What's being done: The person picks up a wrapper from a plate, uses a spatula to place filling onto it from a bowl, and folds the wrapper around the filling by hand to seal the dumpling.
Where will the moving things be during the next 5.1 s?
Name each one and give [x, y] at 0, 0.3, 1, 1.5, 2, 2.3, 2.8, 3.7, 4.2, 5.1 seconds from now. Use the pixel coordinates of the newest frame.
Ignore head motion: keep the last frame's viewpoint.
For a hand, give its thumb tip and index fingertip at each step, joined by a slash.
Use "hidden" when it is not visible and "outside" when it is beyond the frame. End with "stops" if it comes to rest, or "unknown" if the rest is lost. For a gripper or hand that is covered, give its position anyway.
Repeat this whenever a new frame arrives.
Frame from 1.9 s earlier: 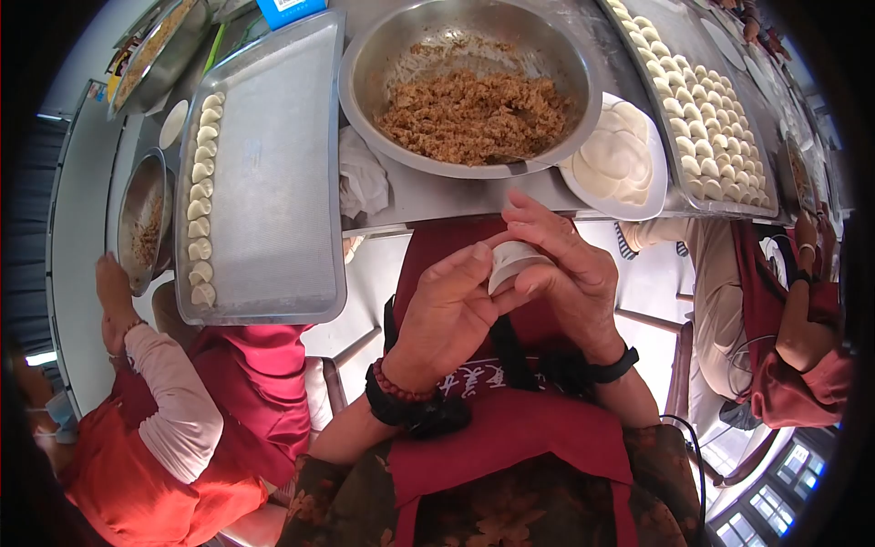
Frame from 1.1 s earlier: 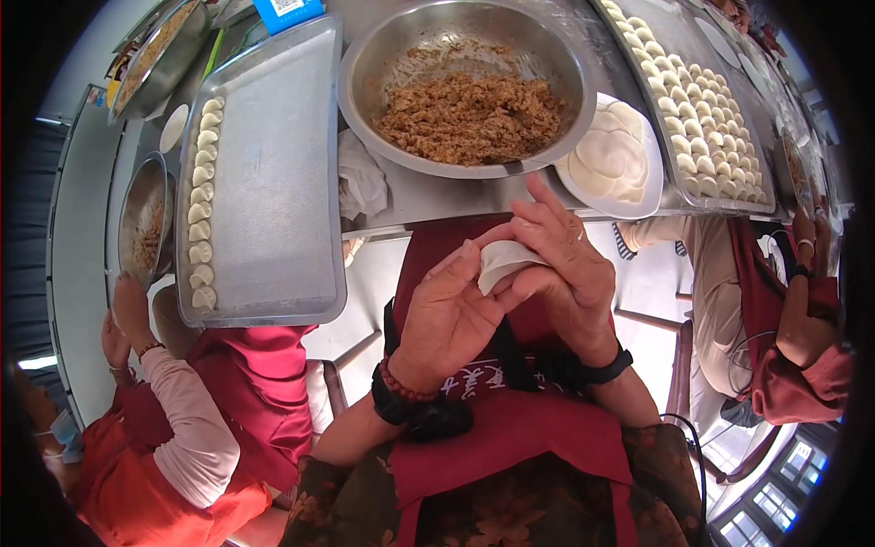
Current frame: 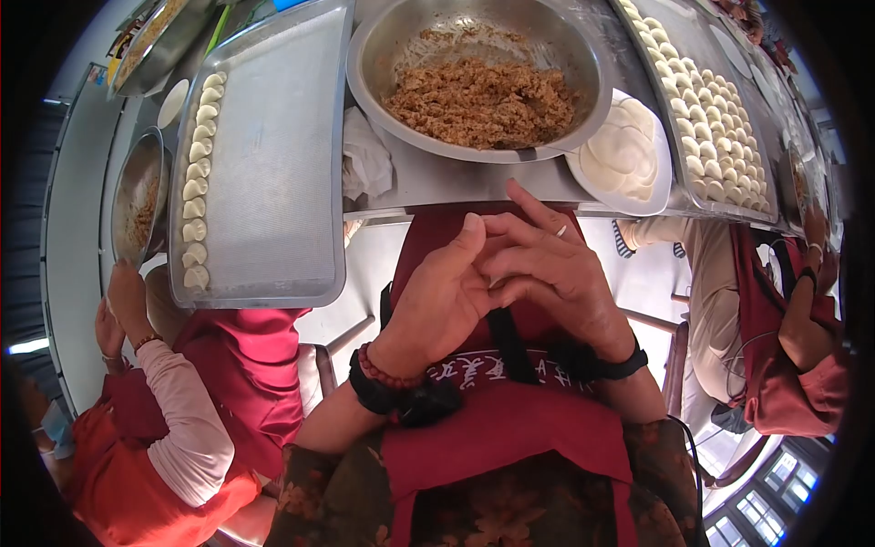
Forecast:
folded white dumpling: hidden hidden [514, 268] [585, 230] [705, 41] outside outside stops
round dumpling wrapper: hidden hidden hidden hidden hidden hidden hidden hidden [627, 139] [612, 153]
left hand: [463, 218]/[518, 223] [470, 222]/[527, 237] [475, 206]/[544, 231] [521, 173]/[587, 211] [495, 206]/[521, 228] [473, 225]/[496, 239] unknown
right hand: [502, 288]/[504, 271] [500, 296]/[499, 281] [535, 274]/[531, 256] [608, 216]/[594, 203] [701, 26]/[693, 25] outside outside outside [652, 100]/[645, 87] [643, 153]/[635, 151]

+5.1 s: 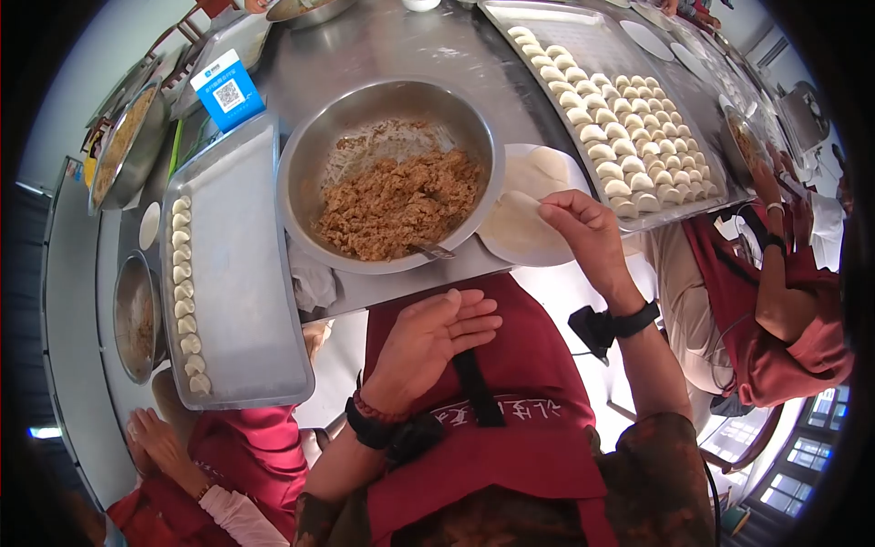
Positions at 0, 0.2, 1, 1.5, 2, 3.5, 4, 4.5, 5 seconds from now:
round dumpling wrapper: [517, 219] [502, 252] [440, 332] [425, 324] [391, 318] [367, 298] [365, 292] [359, 291] [357, 297]
flat metal spatula: [432, 250] [432, 250] [432, 250] [432, 250] [431, 243] [420, 215] [422, 230] [402, 296] [421, 304]
left hand: [450, 293]/[480, 297] [453, 292]/[491, 299] [435, 329]/[451, 308] [415, 322]/[438, 308] [380, 311]/[399, 297] [330, 284]/[364, 264] [323, 276]/[355, 252] [311, 274]/[351, 251] [308, 281]/[349, 261]
right hand: [544, 210]/[538, 209] [529, 246]/[522, 244] [440, 309]/[433, 301] [464, 288]/[463, 274] [431, 252]/[430, 240] [445, 197]/[439, 198] [436, 214]/[428, 220] [427, 335]/[419, 311] [443, 337]/[438, 309]

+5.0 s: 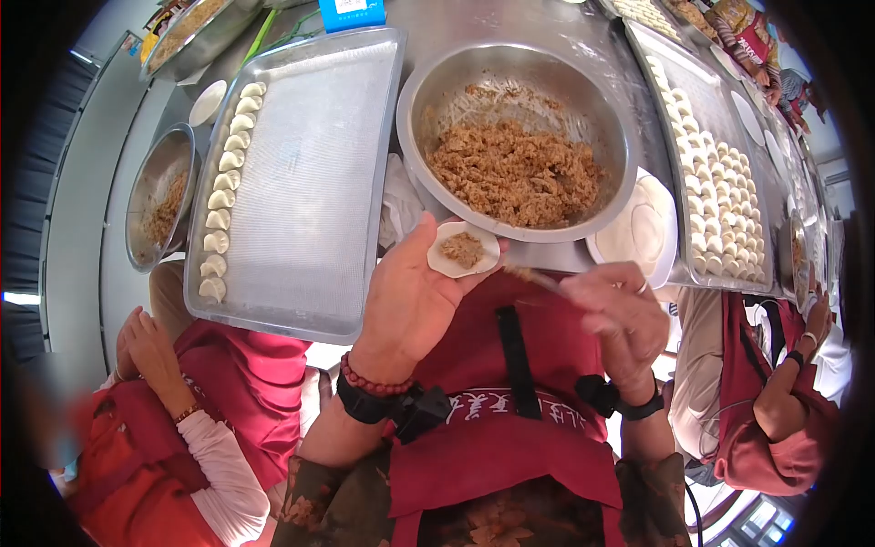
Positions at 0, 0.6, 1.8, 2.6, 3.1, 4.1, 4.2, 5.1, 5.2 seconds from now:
round dumpling wrapper: [463, 250] [457, 239] [443, 249] [445, 250] [455, 258] [497, 295] [503, 299] stops
flat metal spatula: [547, 283] [539, 207] [515, 281] [516, 288] [576, 253] [569, 234] stops
left hand: [421, 215]/[469, 209] [413, 206]/[456, 192] [401, 218]/[452, 216] [395, 224]/[453, 220] [409, 224]/[461, 226] [449, 250]/[514, 265] [452, 252]/[517, 267] [527, 309]/[534, 278] [523, 307]/[531, 279]
right hand: [569, 325]/[574, 295] [568, 210]/[555, 202] [540, 337]/[545, 306] [541, 335]/[545, 308] [595, 291]/[607, 269] [535, 334]/[547, 311] [529, 335]/[537, 319] [525, 305]/[528, 290] [524, 305]/[526, 287]

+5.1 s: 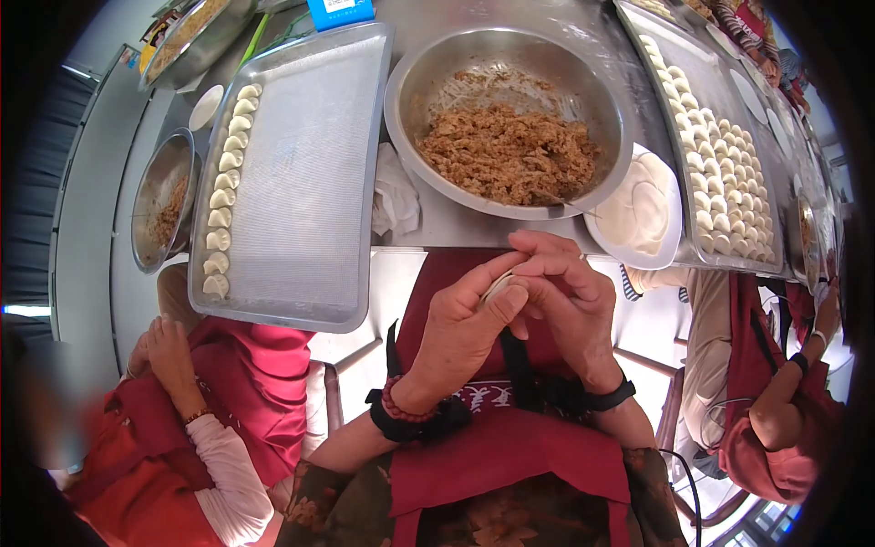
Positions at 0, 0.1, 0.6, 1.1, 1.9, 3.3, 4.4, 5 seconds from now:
round dumpling wrapper: [498, 287] [497, 286] [502, 270] [500, 272] [502, 280] [516, 307] [492, 302] [493, 310]
left hand: [520, 288]/[528, 257] [516, 286]/[526, 259] [485, 277]/[503, 241] [489, 277]/[505, 239] [505, 288]/[516, 255] [505, 274]/[536, 266] [461, 253]/[521, 277] [467, 256]/[516, 280]
right hand: [520, 285]/[521, 269] [519, 285]/[519, 266] [529, 281]/[509, 249] [527, 267]/[517, 248] [522, 283]/[523, 270] [532, 302]/[526, 291] [510, 308]/[505, 296] [508, 309]/[499, 297]

